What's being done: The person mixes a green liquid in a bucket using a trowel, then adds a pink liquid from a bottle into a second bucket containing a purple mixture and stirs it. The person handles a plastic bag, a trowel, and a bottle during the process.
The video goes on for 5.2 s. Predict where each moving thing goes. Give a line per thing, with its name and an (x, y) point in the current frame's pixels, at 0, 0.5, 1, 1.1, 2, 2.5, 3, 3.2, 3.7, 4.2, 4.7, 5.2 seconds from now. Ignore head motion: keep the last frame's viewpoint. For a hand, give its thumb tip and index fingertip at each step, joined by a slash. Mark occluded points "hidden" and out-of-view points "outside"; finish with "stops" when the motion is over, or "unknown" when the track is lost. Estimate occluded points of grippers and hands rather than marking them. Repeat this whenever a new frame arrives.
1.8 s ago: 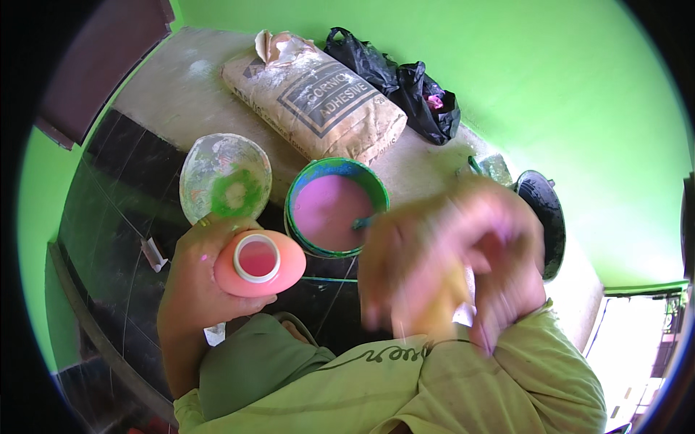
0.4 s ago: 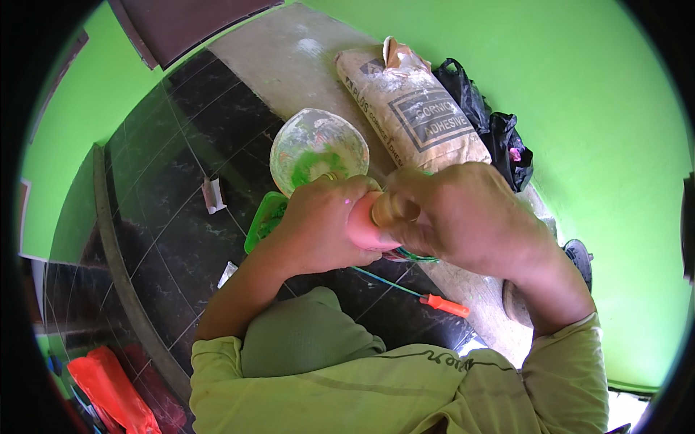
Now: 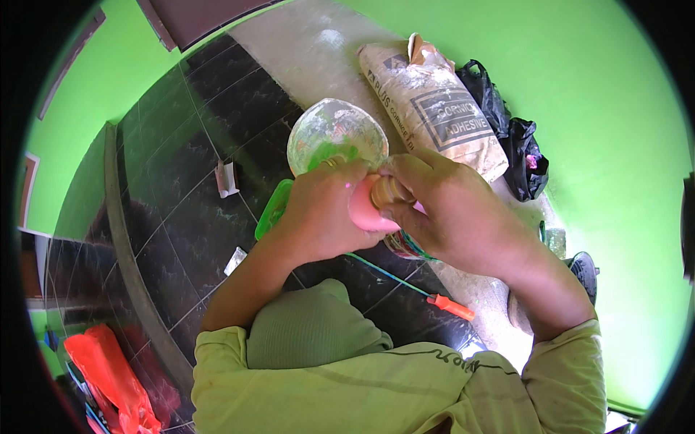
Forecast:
pink plastic bottle: (369, 207) (210, 184) (189, 233) stops
gold bottle cap: (388, 193) (164, 171) (155, 227) (156, 227) (161, 225) (161, 225) (161, 225) (161, 225) (161, 225) (161, 225) hidden hidden
trowel with teal handle: (446, 239) (446, 239) (449, 239) (451, 238) (447, 221) (421, 220) (449, 224) (436, 242) (434, 205) (429, 238) (448, 217) (427, 208)
left hand: (385, 226)/(368, 182) (218, 178)/(161, 164) (181, 219)/(142, 239) (184, 219)/(143, 242) (359, 216)/(351, 205) (372, 228)/(366, 221) (364, 224)/(359, 218) stops
right hand: (398, 208)/(391, 179) (459, 223)/(463, 195) (458, 241)/(464, 235) (460, 239)/(465, 238) (450, 227)/(457, 227) (431, 224)/(436, 225) (456, 226)/(458, 228) (440, 240)/(446, 242) (441, 212)/(446, 209) (433, 237)/(441, 232) (452, 223)/(459, 220) (436, 214)/(444, 210)

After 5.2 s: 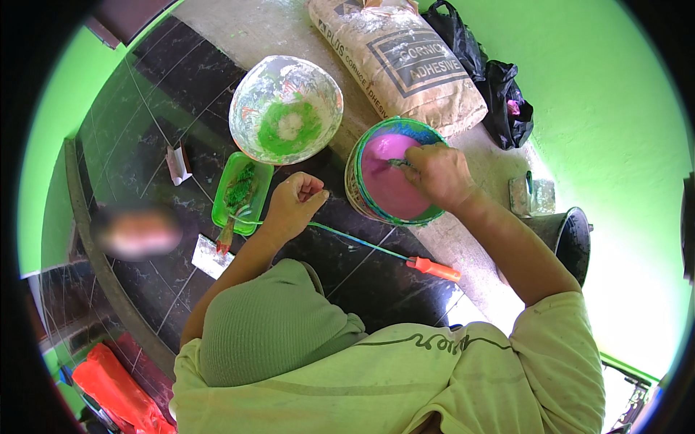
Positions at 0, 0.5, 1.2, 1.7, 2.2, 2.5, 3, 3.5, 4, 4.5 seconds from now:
trowel with teal handle: (395, 163) (400, 195) (400, 197) (421, 192) (423, 172) (396, 180) (410, 197) (423, 191) (427, 174) (417, 161)
left hand: (325, 195)/(320, 187) (330, 194)/(324, 189) (334, 197)/(329, 193) stops
right hand: (406, 169)/(415, 164) (408, 196)/(418, 189) (407, 196)/(418, 192) (419, 191)/(427, 189) (422, 178)/(431, 175) (407, 178)/(416, 176) (414, 191)/(422, 187) (418, 190)/(429, 184) (427, 178)/(432, 175) (418, 169)/(430, 165)

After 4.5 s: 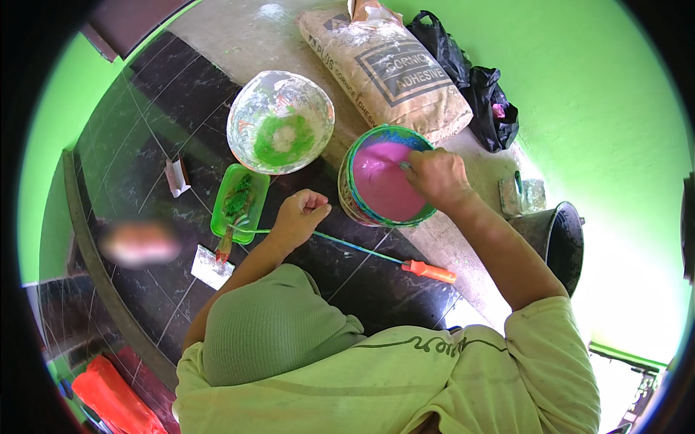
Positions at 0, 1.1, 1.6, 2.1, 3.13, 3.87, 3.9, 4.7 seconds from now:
trowel with teal handle: (404, 166) (396, 164) (418, 196) (469, 184) (431, 215) (429, 207) (429, 209) (400, 165)
right hand: (406, 173)/(417, 169) (402, 169)/(410, 166) (439, 193)/(444, 191) (512, 200)/(513, 192) (463, 234)/(463, 219) (455, 224)/(452, 215) (454, 225)/(451, 216) (410, 174)/(414, 175)

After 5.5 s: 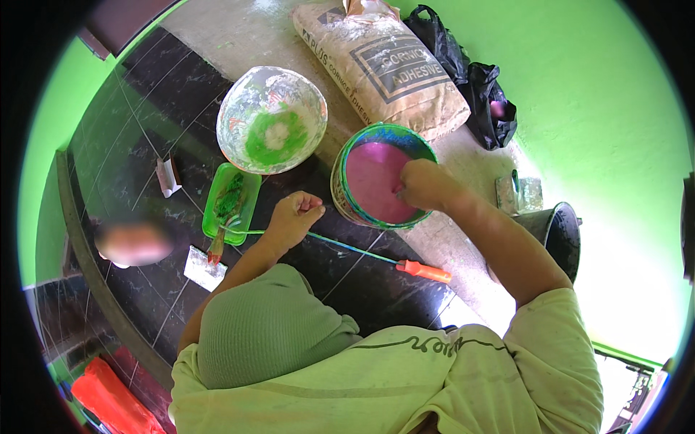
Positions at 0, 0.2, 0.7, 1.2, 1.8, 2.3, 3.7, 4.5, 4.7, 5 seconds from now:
trowel with teal handle: (399, 192) (376, 197) (399, 179) (423, 199) (515, 187) (469, 177) (402, 198) (397, 199) (386, 182) (391, 165)
right hand: (403, 189)/(408, 189) (385, 193)/(389, 190) (404, 180)/(409, 179) (460, 202)/(459, 200) (569, 224)/(571, 208) (500, 200)/(502, 189) (401, 190)/(409, 188) (400, 198)/(408, 191) (389, 180)/(397, 175) (398, 161)/(401, 164)

